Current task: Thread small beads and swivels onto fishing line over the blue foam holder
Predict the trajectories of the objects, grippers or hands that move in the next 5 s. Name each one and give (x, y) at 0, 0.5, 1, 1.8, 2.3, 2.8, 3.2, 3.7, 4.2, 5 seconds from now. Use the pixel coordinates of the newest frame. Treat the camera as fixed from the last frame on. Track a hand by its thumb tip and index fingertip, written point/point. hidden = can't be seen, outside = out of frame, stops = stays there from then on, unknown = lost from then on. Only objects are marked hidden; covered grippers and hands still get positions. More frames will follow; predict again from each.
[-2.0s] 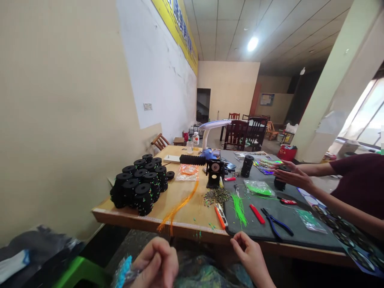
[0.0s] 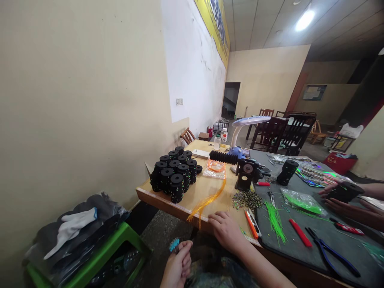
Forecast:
blue-topped bead holder: (174, 245) (174, 245) (176, 244) (189, 249) (210, 249) (233, 250) (254, 258) (249, 254) (240, 241) (236, 232)
long red lighter: (301, 234) (301, 234) (301, 234) (301, 234) (301, 234) (301, 234) (301, 234) (301, 234) (296, 227) (260, 257)
thin green strand: hidden hidden hidden hidden hidden (280, 239) (270, 259) (261, 254) (260, 248) (259, 243)
left hand: (191, 241)/(191, 246) (192, 240)/(191, 245) (194, 240)/(193, 246) (206, 244)/(206, 243) unknown
right hand: (214, 226)/(207, 223) (214, 225)/(211, 225) (218, 224)/(216, 226) (231, 240)/(226, 239) (288, 247)/(288, 255) (280, 244)/(285, 257) (287, 277)/outside (280, 269)/(280, 280) (303, 232)/(303, 233) (266, 238)/(258, 262)

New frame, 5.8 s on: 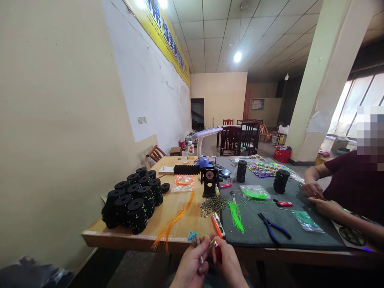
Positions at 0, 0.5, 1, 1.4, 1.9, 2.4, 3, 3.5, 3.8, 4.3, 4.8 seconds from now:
blue-topped bead holder: (193, 237) (192, 237) (192, 238) (193, 239) (192, 241) (156, 238) (175, 248) (175, 242) (177, 232) (173, 222) (197, 217)
long red lighter: (218, 252) (217, 253) (217, 254) (237, 240) (250, 218) (255, 223) stops
left hand: (212, 238)/(206, 241) (211, 238)/(207, 241) (209, 238)/(206, 240) (207, 239)/(206, 242) (205, 243)/(207, 243) (172, 239)/(171, 237) (190, 247)/(189, 254) (192, 240)/(190, 248) (192, 235)/(189, 242) (188, 224)/(187, 227) (207, 219)/(206, 224)
right hand: (209, 242)/(211, 258) (208, 242)/(210, 257) (210, 243)/(211, 256) (241, 227)/(232, 241) (250, 218)/(251, 219) (219, 243)/(216, 242) (209, 254)/(205, 255) (216, 252)/(211, 254) (202, 232)/(193, 226) (200, 214)/(200, 224) (207, 208)/(205, 214)

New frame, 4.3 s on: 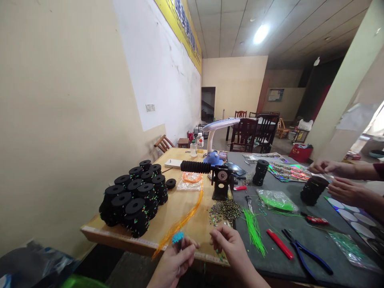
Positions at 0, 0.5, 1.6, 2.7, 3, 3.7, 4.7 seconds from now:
blue-topped bead holder: (178, 238) (207, 231) (197, 221) (194, 221) stops
left hand: (197, 245)/(195, 247) (221, 237)/(219, 241) (212, 224)/(209, 225) (210, 221)/(205, 223) stops
right hand: (212, 230)/(212, 241) (221, 221)/(217, 226) (215, 229)/(218, 244) (209, 227)/(209, 238) stops

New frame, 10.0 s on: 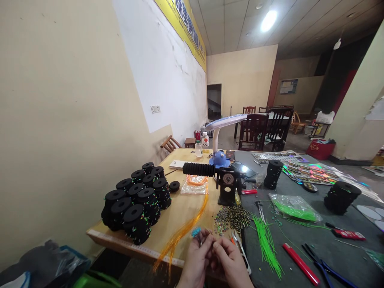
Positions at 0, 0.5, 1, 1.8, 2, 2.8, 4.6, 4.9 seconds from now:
blue-topped bead holder: (196, 232) (196, 231) (196, 232) (196, 232) (196, 232) (196, 232) (204, 255) (195, 262)
long red lighter: (301, 264) (301, 264) (301, 264) (301, 264) (301, 264) (301, 264) (295, 257) (302, 268)
left hand: (212, 235)/(210, 233) (212, 235)/(210, 233) (212, 234)/(209, 232) (212, 235)/(210, 233) (213, 235)/(210, 233) (212, 234)/(210, 233) (224, 266)/(222, 264) (214, 270)/(215, 271)
right hand: (214, 243)/(215, 254) (213, 241)/(215, 254) (214, 241)/(214, 254) (213, 242)/(214, 253) (214, 241)/(214, 253) (215, 241)/(214, 254) (294, 268)/(288, 267) (248, 256)/(244, 258)

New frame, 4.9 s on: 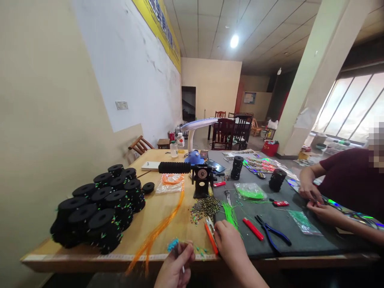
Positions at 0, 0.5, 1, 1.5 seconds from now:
blue-topped bead holder: (173, 245) (163, 255) (168, 259) (171, 272)
small metal snips: (212, 227) (213, 221) (222, 229) (198, 268)
left hand: (190, 245)/(192, 248) (184, 250)/(180, 253) (184, 253)/(184, 256) (187, 260)/(193, 262)
right hand: (218, 231)/(214, 234) (218, 225)/(216, 226) (221, 234)/(218, 238) (201, 278)/(199, 276)

